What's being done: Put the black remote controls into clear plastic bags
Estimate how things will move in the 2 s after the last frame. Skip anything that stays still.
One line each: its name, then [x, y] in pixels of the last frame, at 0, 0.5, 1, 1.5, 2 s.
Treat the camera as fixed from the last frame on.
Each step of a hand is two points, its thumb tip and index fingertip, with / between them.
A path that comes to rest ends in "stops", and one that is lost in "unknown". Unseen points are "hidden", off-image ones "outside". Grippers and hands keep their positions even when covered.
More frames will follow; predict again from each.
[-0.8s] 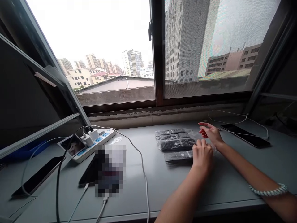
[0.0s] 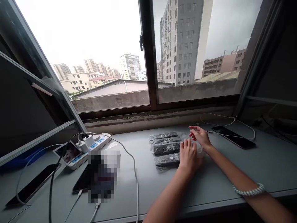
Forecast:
black remote control in clear plastic bag: [173, 160] [171, 159] [170, 158] [170, 155] [175, 151]
small red scissors: [193, 133] [191, 134] [188, 135] [187, 135] [183, 134]
left hand: [202, 156]/[196, 148] [195, 155]/[193, 152] [198, 157]/[188, 144] [200, 154]/[187, 141] [176, 134]/[170, 132]
right hand: [190, 130]/[189, 128] [188, 131]/[185, 130] [187, 134]/[184, 132] [186, 134]/[183, 133] [181, 135]/[180, 135]

